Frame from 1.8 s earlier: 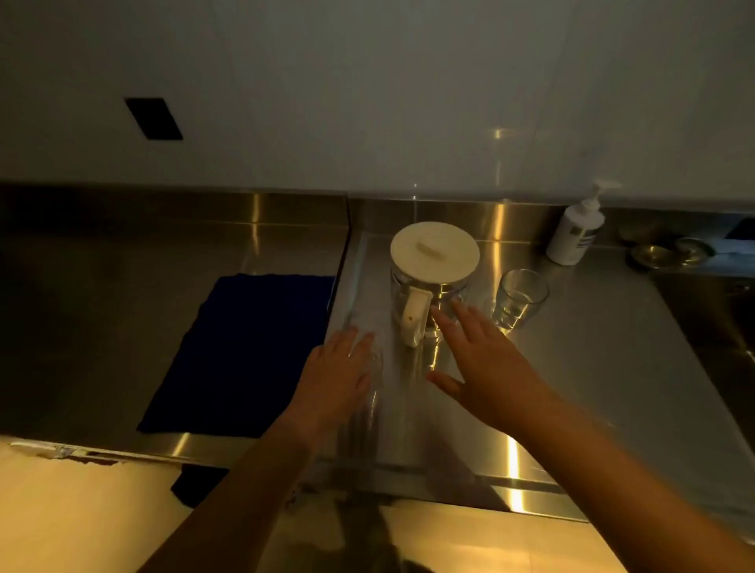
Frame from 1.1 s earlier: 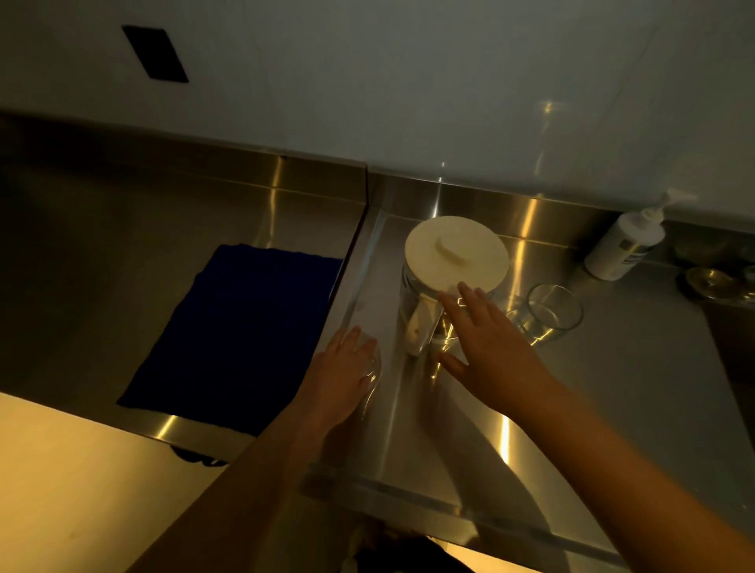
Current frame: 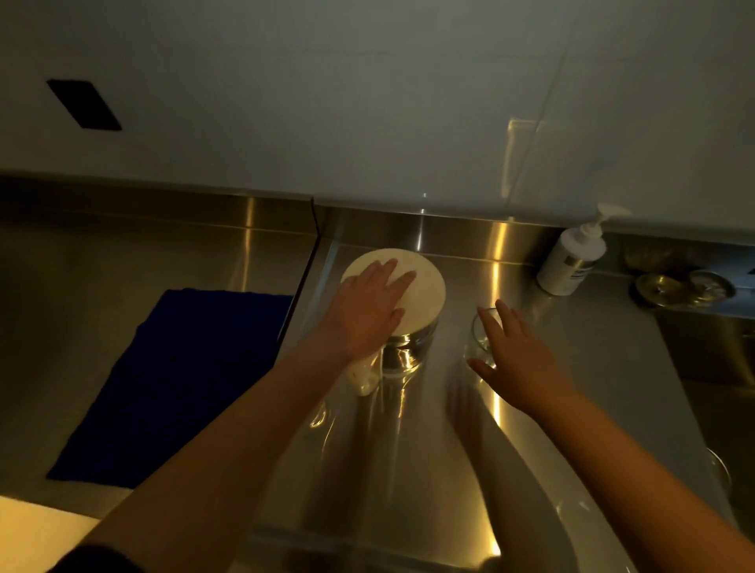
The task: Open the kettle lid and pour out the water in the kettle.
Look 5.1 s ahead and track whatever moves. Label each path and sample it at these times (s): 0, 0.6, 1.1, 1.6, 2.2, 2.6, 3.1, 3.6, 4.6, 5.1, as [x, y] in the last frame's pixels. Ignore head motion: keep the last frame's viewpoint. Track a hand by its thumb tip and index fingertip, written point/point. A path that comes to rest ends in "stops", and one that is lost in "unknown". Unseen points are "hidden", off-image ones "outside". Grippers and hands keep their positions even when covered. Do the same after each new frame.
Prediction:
round cream kettle lid: [394, 291] [393, 290] [393, 292] [393, 293] [375, 266] [356, 237] [350, 229] [345, 283] stops
glass kettle with cream handle and base: [392, 340] [392, 340] [392, 340] [392, 340] [392, 340] [392, 340] [392, 340] [392, 340] [392, 340] [395, 312]
clear drinking glass: [485, 336] [486, 336] [486, 355] [490, 365] [490, 366] [461, 343] [457, 340] [456, 346] [457, 342] [470, 366]
left hand: [402, 304]/[410, 261] [407, 295]/[416, 272] [405, 295]/[416, 271] [402, 299]/[414, 275] [383, 279]/[394, 251] [360, 238]/[374, 220] [353, 231]/[364, 213] [351, 288]/[358, 279] [384, 380]/[376, 331] [409, 373]/[399, 342]
right hand: [465, 356]/[482, 300] [470, 350]/[472, 303] [485, 369]/[467, 315] [491, 368]/[473, 324] [493, 371]/[472, 320] [448, 357]/[451, 302] [444, 353]/[449, 301] [442, 352]/[449, 302] [443, 355]/[446, 307] [463, 384]/[450, 329]

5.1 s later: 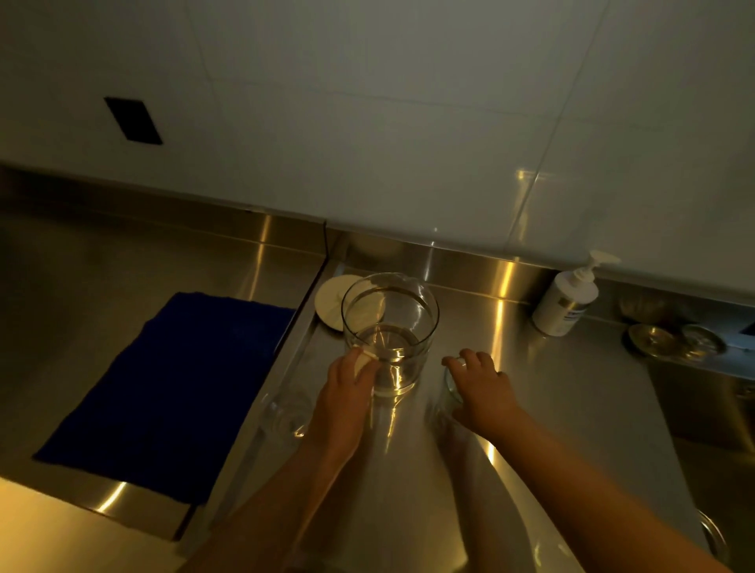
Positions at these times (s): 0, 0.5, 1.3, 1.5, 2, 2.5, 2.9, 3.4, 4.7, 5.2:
glass kettle with cream handle and base: [390, 333] [400, 325] [370, 308] [319, 304] [86, 345] [68, 355] [85, 364] stops
clear drinking glass: [458, 391] [466, 378] [433, 351] [363, 344] [136, 365] [144, 361] [165, 355] [158, 343] [185, 295] [185, 290]
left hand: [397, 389]/[391, 359] [391, 348]/[394, 320] [356, 302]/[365, 283] [280, 278]/[298, 270] [17, 335]/[16, 314] outside [21, 340]/[25, 335] [41, 335]/[33, 334] [39, 323]/[38, 326] [42, 326]/[42, 326]
right hand: [450, 409]/[441, 353] [456, 403]/[445, 344] [418, 380]/[407, 310] [356, 373]/[335, 302] [149, 386]/[118, 327] [147, 381]/[138, 327] [165, 377]/[161, 324] [160, 360]/[172, 311] [182, 313]/[191, 279] [177, 301]/[190, 263]

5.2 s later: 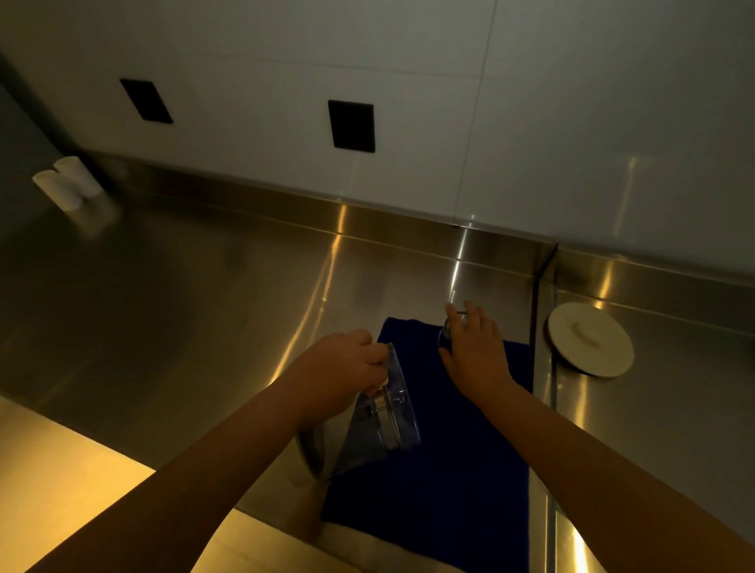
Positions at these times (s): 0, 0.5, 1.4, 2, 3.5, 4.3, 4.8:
glass kettle with cream handle and base: [360, 416] [352, 431] [382, 419] [420, 417] [438, 420] [411, 409] [411, 409]
left hand: [352, 385]/[366, 391] [327, 404]/[351, 363] [358, 394]/[386, 371] [437, 394]/[455, 353] [428, 461]/[476, 362] [468, 456]/[491, 366] [613, 524]/[639, 446]
right hand: [438, 344]/[449, 299] [342, 381]/[335, 339] [412, 408]/[404, 360] [459, 414]/[453, 366] [484, 422]/[486, 402] [476, 447]/[469, 412] [596, 518]/[621, 457]

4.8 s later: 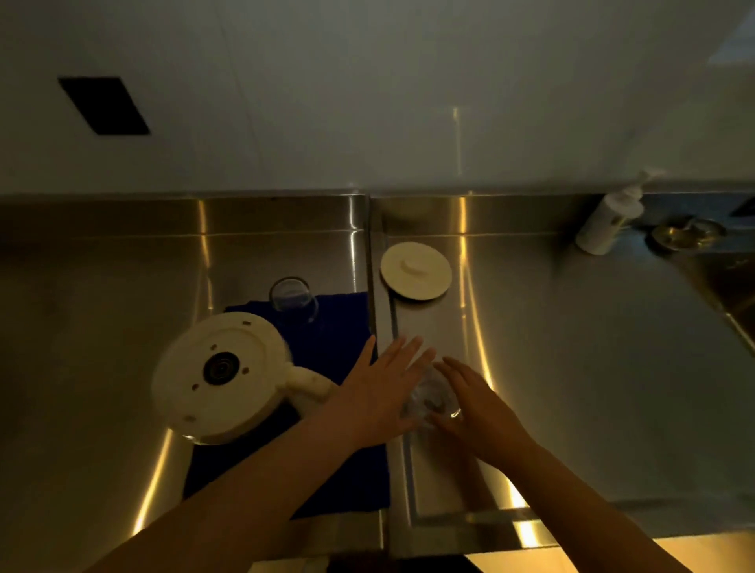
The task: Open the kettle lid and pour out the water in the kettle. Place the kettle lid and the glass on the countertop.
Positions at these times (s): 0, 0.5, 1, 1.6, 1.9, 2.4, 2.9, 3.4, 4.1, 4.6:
round cream kettle lid: [415, 271] [415, 271] [415, 271] [430, 274] [443, 260] [198, 307] outside outside outside outside
clear drinking glass: [431, 398] [431, 398] [433, 382] [428, 377] [419, 359] [160, 461] outside outside outside outside
left hand: [429, 412]/[434, 342] [462, 408]/[458, 349] [455, 387]/[448, 336] [450, 396]/[446, 338] [453, 374]/[441, 315] [193, 518]/[142, 398] outside outside outside outside
right hand: [424, 414]/[436, 357] [453, 337]/[442, 303] [413, 287]/[401, 261] [434, 307]/[414, 269] [444, 297]/[425, 248] [219, 368]/[150, 283] outside outside outside outside

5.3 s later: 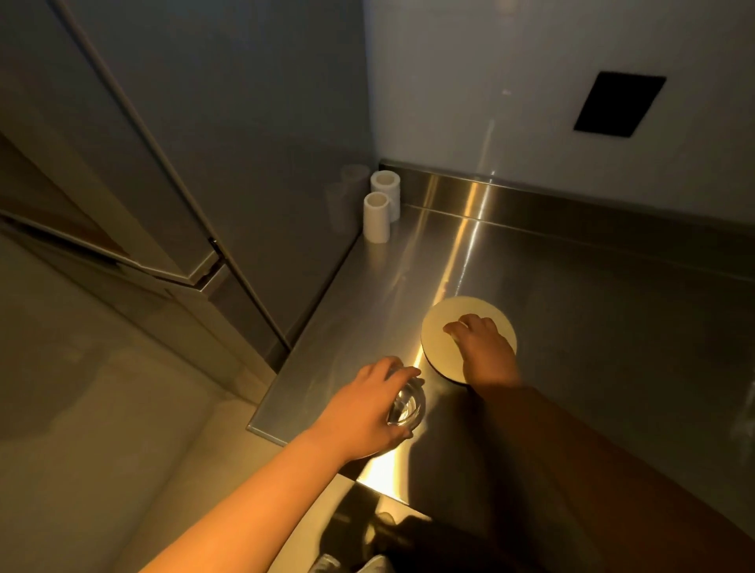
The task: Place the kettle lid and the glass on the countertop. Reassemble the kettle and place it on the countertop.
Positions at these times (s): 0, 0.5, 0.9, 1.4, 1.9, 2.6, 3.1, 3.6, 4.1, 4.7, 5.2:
round cream kettle lid: [468, 339] [470, 353] stops
left hand: [414, 427]/[420, 364] [417, 428]/[418, 368] [492, 496]/[504, 437] outside/[656, 536] outside outside outside outside outside outside outside
right hand: [468, 351]/[446, 320] [464, 369]/[448, 333] [528, 426]/[532, 396] outside outside outside outside outside outside outside outside

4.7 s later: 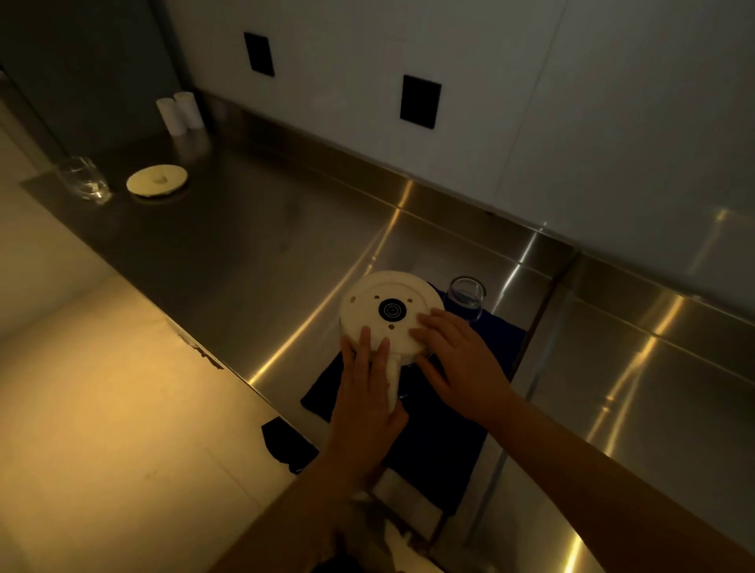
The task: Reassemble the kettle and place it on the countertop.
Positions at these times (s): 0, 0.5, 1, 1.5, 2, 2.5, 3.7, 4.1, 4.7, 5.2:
glass kettle with cream handle and base: [392, 328] [393, 329] [394, 326] [393, 326] [391, 325] [387, 328] [385, 327] [386, 324] [367, 320] [387, 325]
clear drinking glass: [465, 298] [465, 298] [457, 296] [460, 308] [480, 337] [474, 342] [493, 345] [496, 340] stops
left hand: [405, 403]/[384, 335] [347, 374]/[347, 317] [341, 361]/[346, 310] [347, 360]/[343, 309] [338, 359]/[345, 310] [337, 363]/[344, 311] [336, 363]/[341, 313] [335, 355]/[346, 312] [365, 285]/[381, 265] [389, 313]/[415, 279]
right hand: [418, 356]/[415, 330] [438, 317]/[435, 295] [441, 305]/[449, 271] [446, 323]/[458, 296] [466, 373]/[492, 323] [454, 357]/[474, 315] [465, 358]/[505, 327] [401, 318]/[416, 277] [389, 324]/[407, 287] [418, 323]/[437, 280]

